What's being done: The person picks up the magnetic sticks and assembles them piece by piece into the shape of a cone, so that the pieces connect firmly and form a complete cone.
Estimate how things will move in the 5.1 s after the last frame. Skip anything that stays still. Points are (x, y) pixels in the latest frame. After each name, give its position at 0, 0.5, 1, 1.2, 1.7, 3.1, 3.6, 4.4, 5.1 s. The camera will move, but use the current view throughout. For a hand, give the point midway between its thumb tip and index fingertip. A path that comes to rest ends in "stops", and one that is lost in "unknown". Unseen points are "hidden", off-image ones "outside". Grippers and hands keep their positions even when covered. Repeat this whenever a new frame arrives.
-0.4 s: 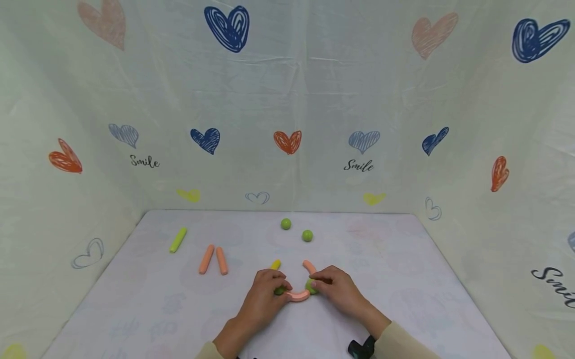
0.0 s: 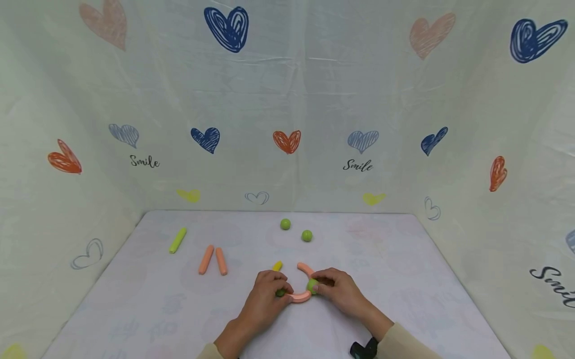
green magnetic ball: (285, 224) (285, 224) (285, 224) (285, 224) (285, 224) (285, 224) (286, 224) (284, 226) (285, 245)
left hand: (290, 300) (288, 300) (287, 297) (286, 295) (279, 270) (281, 222) (283, 225) (280, 228) (283, 248)

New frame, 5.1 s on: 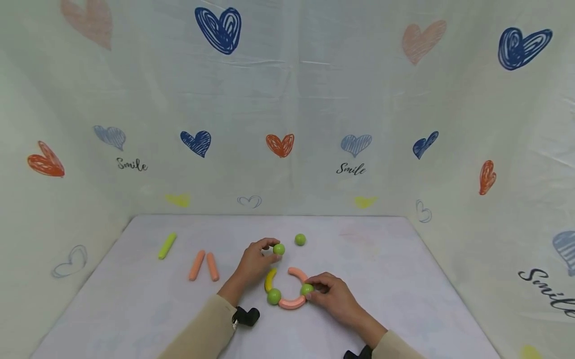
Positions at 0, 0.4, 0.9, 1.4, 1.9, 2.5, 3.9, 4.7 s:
green magnetic ball: (307, 290) (307, 290) (308, 291) (306, 292) (307, 292) (309, 290) (311, 284) (307, 273)
green magnetic ball: (274, 296) (274, 296) (274, 296) (275, 301) (277, 303) (281, 300) (282, 298) (289, 299)
green magnetic ball: (279, 249) (281, 261) (281, 268) (280, 270) (283, 271) (288, 268) (286, 266) (277, 269)
curved pink magnetic stick: (292, 304) (292, 304) (292, 304) (294, 306) (296, 308) (300, 305) (300, 301) (305, 292)
curved yellow magnetic stick: (269, 279) (269, 279) (269, 279) (270, 292) (272, 293) (278, 276) (276, 280) (275, 287)
left hand: (276, 252) (278, 264) (280, 272) (279, 273) (281, 274) (284, 271) (277, 276) (266, 280)
right hand: (302, 292) (302, 292) (302, 292) (301, 283) (299, 278) (304, 274) (306, 287) (304, 274)

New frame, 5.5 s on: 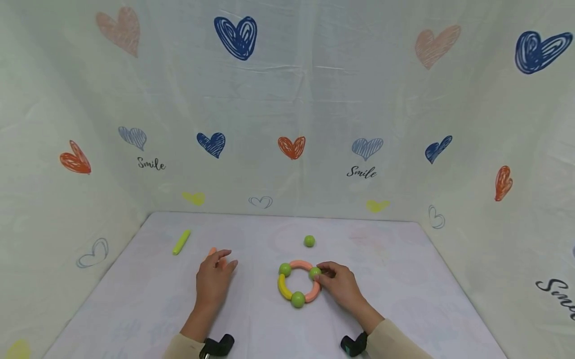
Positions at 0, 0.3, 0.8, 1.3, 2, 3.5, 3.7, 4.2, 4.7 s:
straight pink magnetic stick: (224, 263) (225, 264) (243, 263) (244, 262) (248, 265) (273, 253) (280, 254) (282, 255) (288, 252)
left hand: (228, 260) (228, 262) (241, 263) (236, 267) (240, 268) (270, 257) (276, 259) (280, 263) (283, 261)

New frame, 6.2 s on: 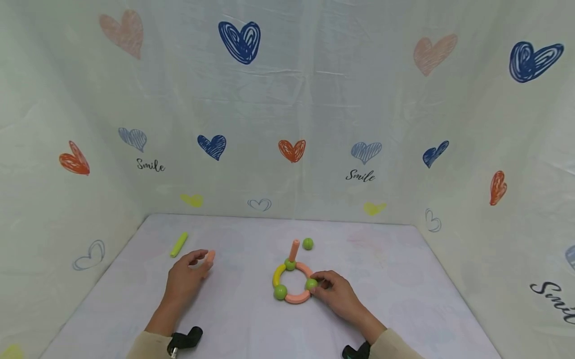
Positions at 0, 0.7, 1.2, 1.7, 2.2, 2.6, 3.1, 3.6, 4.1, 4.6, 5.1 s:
green magnetic ball: (312, 285) (311, 284) (311, 285) (311, 285) (311, 285) (309, 286) (310, 287) (309, 287) (309, 287) (309, 288) (303, 294)
curved pink magnetic stick: (298, 298) (298, 298) (298, 298) (298, 298) (296, 298) (294, 298) (294, 298) (294, 298) (294, 298) (293, 298) (285, 299)
curved yellow magnetic stick: (278, 275) (278, 275) (278, 275) (278, 275) (277, 273) (278, 271) (282, 267) stops
straight pink magnetic stick: (208, 260) (212, 262) (213, 265) (212, 264) (217, 255) (228, 257) (250, 263) (274, 270) (279, 272) (279, 273) (274, 272)
left hand: (203, 260) (204, 267) (206, 269) (204, 268) (209, 263) (223, 263) (247, 268) (271, 275) stops
right hand: (307, 287) (307, 286) (307, 286) (307, 287) (306, 288) (305, 289) (304, 289) (304, 289) (305, 289) (304, 291) (298, 297)

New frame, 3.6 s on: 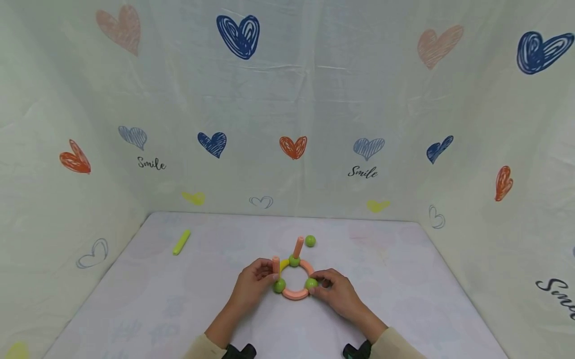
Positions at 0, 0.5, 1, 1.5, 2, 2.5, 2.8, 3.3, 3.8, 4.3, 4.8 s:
green magnetic ball: (312, 284) (311, 284) (311, 286) (305, 291) (303, 294) (301, 294) (301, 296) (295, 300) (289, 298) stops
green magnetic ball: (279, 285) (281, 286) (281, 286) (276, 282) (274, 281) (273, 280) (273, 279) (272, 276) (274, 271) stops
green magnetic ball: (294, 261) (294, 261) (295, 262) (297, 263) (296, 265) (297, 265) (297, 265) (300, 269) stops
curved pink magnetic stick: (296, 295) (296, 295) (295, 296) (287, 296) (285, 297) (283, 297) (282, 297) (278, 297) (274, 291) stops
curved pink magnetic stick: (307, 266) (307, 266) (309, 268) (308, 272) (307, 276) (307, 280) (307, 283) (306, 288) stops
straight pink magnetic stick: (298, 247) (298, 247) (300, 248) (302, 249) (302, 251) (302, 251) (303, 253) (305, 256) (307, 258) stops
left hand: (273, 273) (280, 277) (279, 277) (275, 276) (273, 279) (271, 277) (271, 277) (270, 275) (257, 269) (204, 246) (172, 241)
right hand: (307, 287) (307, 286) (306, 288) (300, 294) (308, 277) (297, 263) (295, 265) (296, 270) (299, 273) stops

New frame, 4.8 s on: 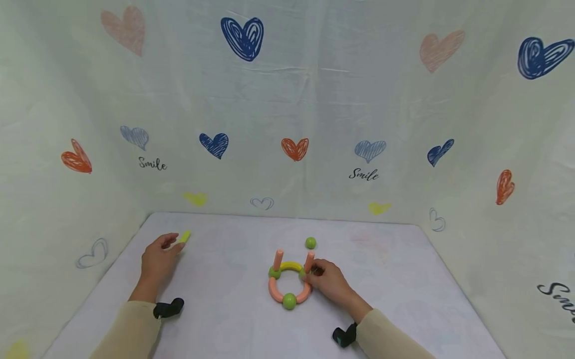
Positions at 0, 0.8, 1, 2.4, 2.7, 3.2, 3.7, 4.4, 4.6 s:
green magnetic ball: (289, 301) (289, 301) (289, 301) (283, 297) (282, 296) (281, 296) (283, 298) (277, 293) (277, 293)
green magnetic ball: (275, 272) (275, 272) (275, 272) (276, 267) (277, 266) (275, 264) (276, 265) (283, 263) (284, 263)
green magnetic ball: (304, 273) (304, 274) (304, 274) (304, 275) (303, 275) (303, 276) (303, 276) (305, 284) (305, 285)
curved pink magnetic stick: (274, 291) (274, 291) (274, 291) (273, 284) (271, 282) (272, 278) (273, 273) stops
curved pink magnetic stick: (305, 293) (305, 293) (305, 293) (300, 293) (299, 293) (298, 293) (298, 294) (294, 297) (293, 298)
straight pink magnetic stick: (309, 261) (309, 262) (309, 262) (309, 263) (308, 263) (308, 264) (307, 263) (308, 272) (308, 273)
straight pink magnetic stick: (278, 260) (278, 260) (278, 260) (279, 255) (279, 254) (280, 252) (280, 253) (287, 256) (289, 256)
straight lime-green magnetic stick: (183, 239) (188, 247) (189, 247) (228, 247) (251, 258) (279, 274) (282, 280) (279, 278) (278, 277)
left hand: (173, 242) (175, 249) (179, 250) (223, 253) (248, 265) (276, 283) (280, 293) stops

